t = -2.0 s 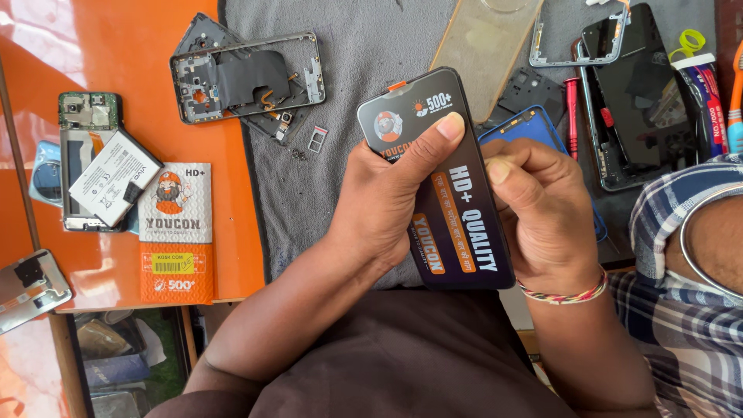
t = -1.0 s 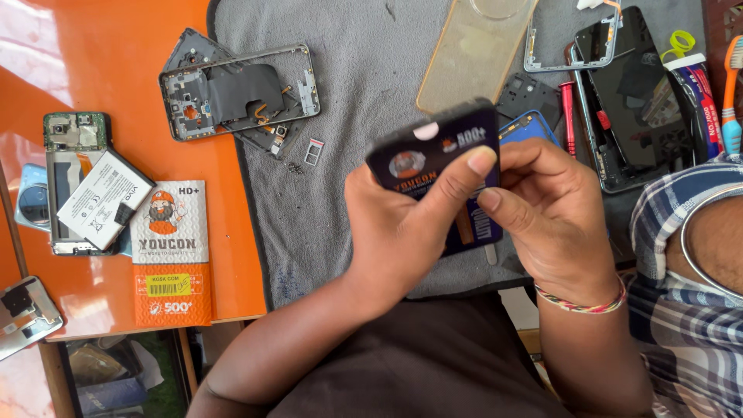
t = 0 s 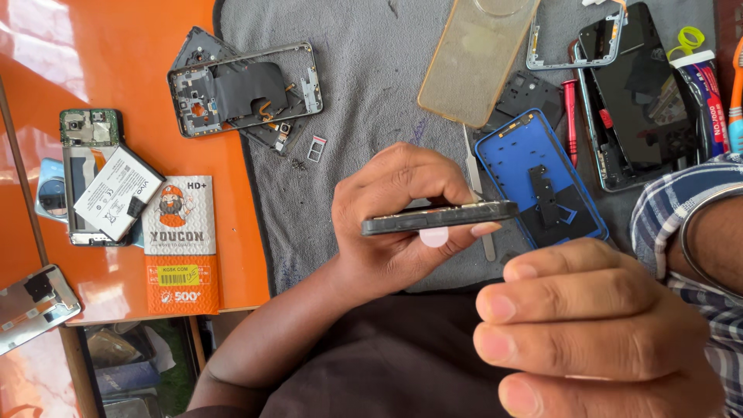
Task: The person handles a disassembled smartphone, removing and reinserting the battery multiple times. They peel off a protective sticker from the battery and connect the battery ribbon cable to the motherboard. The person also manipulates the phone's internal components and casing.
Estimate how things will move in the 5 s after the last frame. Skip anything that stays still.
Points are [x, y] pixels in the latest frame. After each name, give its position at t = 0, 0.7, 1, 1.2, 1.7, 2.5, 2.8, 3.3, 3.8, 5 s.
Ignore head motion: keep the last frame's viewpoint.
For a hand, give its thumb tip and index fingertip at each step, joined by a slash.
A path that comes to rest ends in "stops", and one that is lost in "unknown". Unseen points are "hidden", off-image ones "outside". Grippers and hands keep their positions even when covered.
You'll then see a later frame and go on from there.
disassembled smartphone with printed screen film: [439, 217] [422, 186] [422, 198] [418, 214] [442, 187] [434, 277] [413, 239] [354, 275] [390, 306] [508, 288]
Infinix phone battery: hidden hidden hidden hidden hidden hidden hidden [381, 324] [402, 360] hidden
left hand: [496, 221]/[462, 201] [443, 178]/[445, 173] [432, 205]/[444, 187] [418, 231]/[446, 202] [400, 143]/[444, 131] [416, 289]/[458, 251] [369, 235]/[406, 193] [329, 156]/[394, 209] [398, 228]/[434, 261] [473, 214]/[503, 202]
right hand: [559, 417]/[540, 375] [458, 235]/[473, 202] [454, 240]/[478, 213] [461, 240]/[485, 212] [472, 226]/[468, 199] [479, 258]/[483, 221] [441, 278]/[464, 239] [444, 296]/[484, 200] [432, 262]/[419, 184] [456, 201]/[439, 173]

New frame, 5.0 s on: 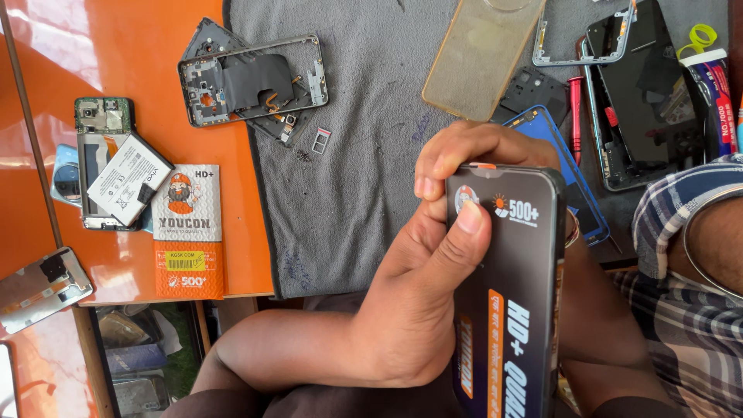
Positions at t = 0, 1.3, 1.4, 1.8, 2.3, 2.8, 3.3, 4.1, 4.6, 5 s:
disassembled smartphone with printed screen film: [506, 290] [444, 300] [445, 301] [436, 301] [405, 284] [439, 173] [438, 165] [414, 223] [428, 256] [491, 303]
Infinix phone battery: hidden [476, 259] [471, 265] [456, 272] [441, 247] hidden hidden [445, 193] hidden hidden
left hand: [472, 214]/[504, 202] [415, 347]/[401, 337] [389, 351]/[374, 348] [376, 343]/[350, 348] [389, 276]/[345, 258] [421, 168]/[382, 155] [394, 141]/[397, 116] [475, 258]/[404, 145] outside/[463, 344] outside/[472, 336]
right hand: [456, 200]/[440, 170] [471, 257]/[491, 237] [476, 263]/[489, 251] [471, 275]/[478, 265] [456, 252]/[469, 221] [461, 217]/[481, 197] [461, 208]/[454, 183] [447, 214]/[471, 178] [438, 243]/[442, 219] [440, 253]/[441, 226]

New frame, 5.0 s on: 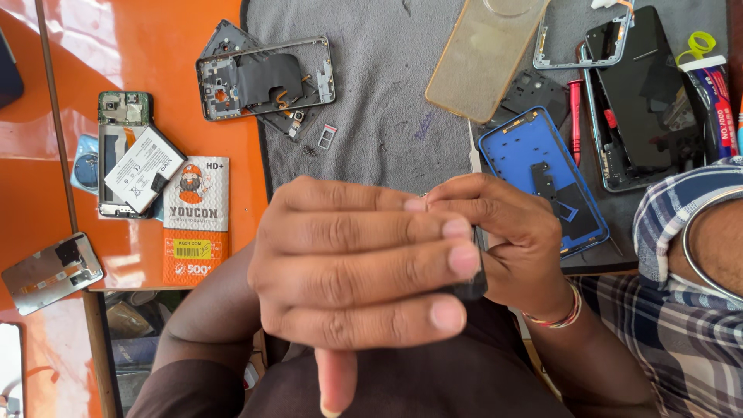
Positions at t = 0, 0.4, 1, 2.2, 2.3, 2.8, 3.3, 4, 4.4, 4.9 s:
disassembled smartphone with printed screen film: [470, 276] [432, 163] [400, 187] [430, 246] [430, 248] [441, 254] [443, 253] [427, 173] [404, 191] [393, 193]
Infinix phone battery: hidden hidden [427, 211] [435, 281] [434, 283] [444, 285] [446, 282] [441, 232] [438, 204] [476, 212]
left hand: outside/[443, 293] [381, 195]/[345, 95] [366, 211]/[423, 116] [349, 227]/[460, 241] [351, 228]/[461, 240] [383, 226]/[464, 239] [391, 222]/[472, 231] [426, 169]/[425, 127] [385, 155]/[435, 146] [340, 134]/[438, 148]
right hand: [431, 237]/[432, 212] [441, 203]/[455, 180] [415, 290]/[435, 231] [429, 237]/[439, 223] [426, 236]/[436, 222] [429, 240]/[446, 224] [440, 237]/[466, 213] [413, 257]/[445, 156] [444, 255]/[452, 162] [502, 232]/[484, 193]

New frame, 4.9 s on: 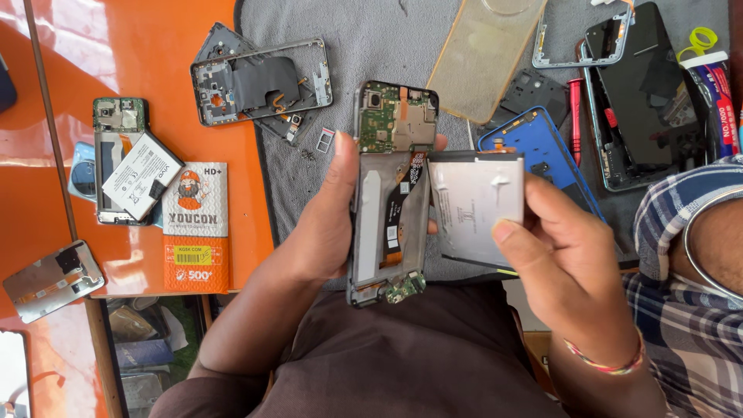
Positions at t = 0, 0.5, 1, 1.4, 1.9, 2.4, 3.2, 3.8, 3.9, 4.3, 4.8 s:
disassembled smartphone with printed screen film: [391, 192] [367, 209] [366, 236] [371, 266] [391, 289] [387, 321] [399, 354] [399, 355] [399, 346] [409, 293] [413, 300]
Infinix phone battery: [476, 209] [542, 207] [524, 186] [522, 180] stops
left hand: [336, 133]/[436, 145] [270, 153]/[434, 165] [260, 178]/[432, 169] [269, 194]/[425, 180] [345, 189]/[477, 288] [372, 228]/[447, 277] [414, 279]/[450, 339] [423, 275]/[449, 320] [410, 266]/[452, 306] [333, 230]/[468, 284] [330, 241]/[464, 280]
right hand: [502, 229]/[484, 189] [571, 210]/[550, 175] [529, 171]/[547, 157] [530, 175]/[557, 155] [520, 288]/[494, 191] [464, 357]/[461, 320] [485, 407]/[444, 377] [491, 406]/[461, 376] [488, 387]/[464, 360] [508, 251]/[495, 181] [456, 256]/[445, 191]

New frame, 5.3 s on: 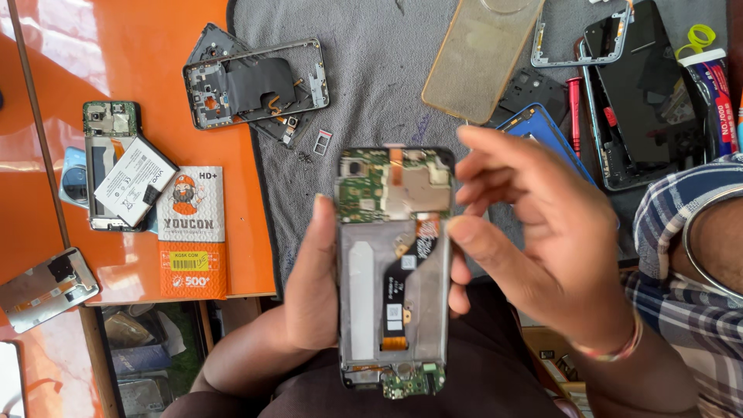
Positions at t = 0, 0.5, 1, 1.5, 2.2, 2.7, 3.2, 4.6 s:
disassembled smartphone with printed screen film: [395, 269] [347, 229] [335, 220] [351, 232] [389, 237] [386, 230] [357, 227] [339, 239]
left hand: [308, 192]/[453, 222] [231, 190]/[414, 177] [218, 191]/[395, 175] [244, 198]/[409, 181] [310, 165]/[448, 182] [297, 169]/[440, 173] [244, 200]/[408, 187] [227, 230]/[377, 193]
right hand: [461, 228]/[476, 150] [428, 355]/[427, 353] [429, 351]/[448, 319] [447, 359]/[465, 318] [436, 353]/[430, 321] [435, 337]/[441, 311] [450, 339]/[473, 301] [423, 349]/[430, 347]

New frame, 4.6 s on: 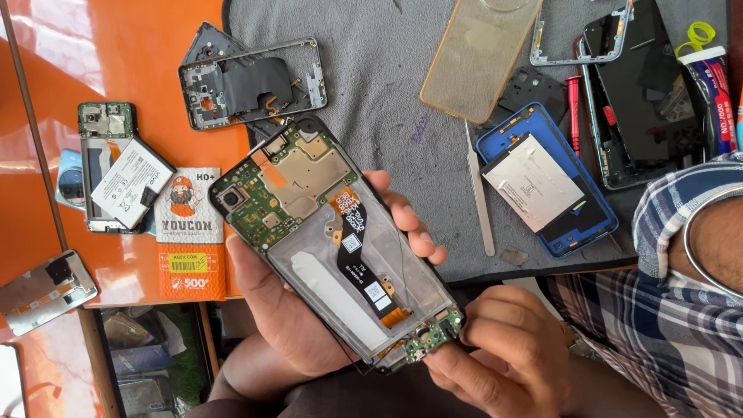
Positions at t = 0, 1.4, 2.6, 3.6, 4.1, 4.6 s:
disassembled smartphone with printed screen film: [337, 244] [305, 296] [319, 283] [405, 311] [409, 307] [422, 307]
left hand: [221, 237]/[375, 196] [185, 340]/[347, 237] [191, 296]/[380, 234] [317, 296]/[427, 246] [327, 290]/[421, 233] [357, 304]/[457, 246]
right hand: [424, 353]/[431, 352] [443, 376]/[470, 360] [449, 409]/[473, 381] [454, 297]/[475, 280] [457, 285]/[473, 266] [459, 289]/[483, 265]

